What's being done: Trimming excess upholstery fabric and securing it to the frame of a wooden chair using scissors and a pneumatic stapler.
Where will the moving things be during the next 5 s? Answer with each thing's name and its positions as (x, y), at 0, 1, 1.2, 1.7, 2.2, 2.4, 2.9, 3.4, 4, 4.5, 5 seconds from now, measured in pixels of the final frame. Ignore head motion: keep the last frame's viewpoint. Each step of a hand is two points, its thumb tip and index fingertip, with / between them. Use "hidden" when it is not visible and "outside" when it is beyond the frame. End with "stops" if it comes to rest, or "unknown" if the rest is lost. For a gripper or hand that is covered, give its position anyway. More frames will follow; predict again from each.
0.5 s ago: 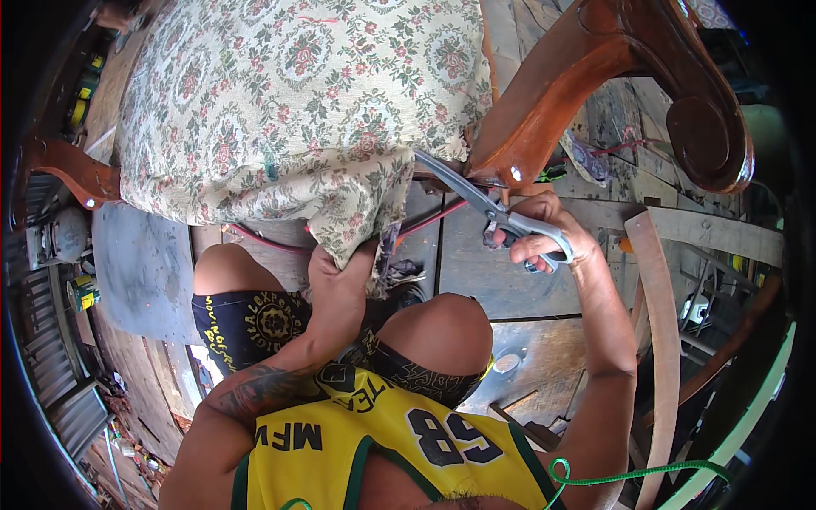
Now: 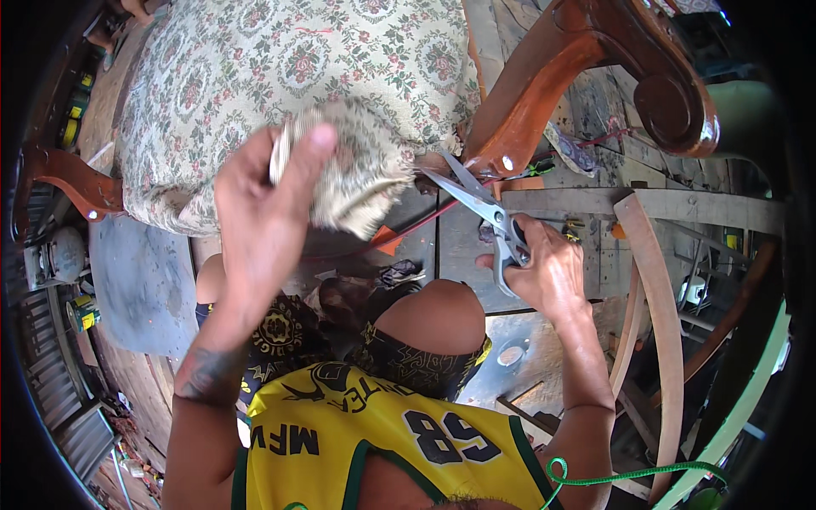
grey-handled metal scissors: (495, 217) (462, 182) (459, 178) (464, 178) (452, 198) (442, 205) (435, 202) (425, 174) (436, 198) (432, 199) (416, 210)
cream floral upholstery fabric: (312, 102) (279, 76) (283, 73) (273, 76) (281, 79) (286, 80) (275, 98) (270, 102) (288, 119) (273, 109) (255, 114)
left hand: (323, 131)/(319, 152) (388, 96)/(389, 59) (385, 101)/(401, 75) (343, 97)/(381, 51) (326, 115)/(371, 90) (327, 103)/(384, 94) (324, 90)/(384, 87) (305, 118)/(332, 81) (310, 98)/(325, 78) (294, 51)/(281, 40) (303, 66)/(283, 26)
right hand: (485, 262)/(518, 219) (457, 227)/(487, 195) (459, 221)/(486, 191) (476, 218)/(490, 185) (451, 213)/(475, 184) (456, 207)/(470, 185) (444, 212)/(464, 185) (462, 204)/(459, 183) (445, 205)/(437, 166) (445, 199)/(447, 175) (421, 193)/(436, 176)

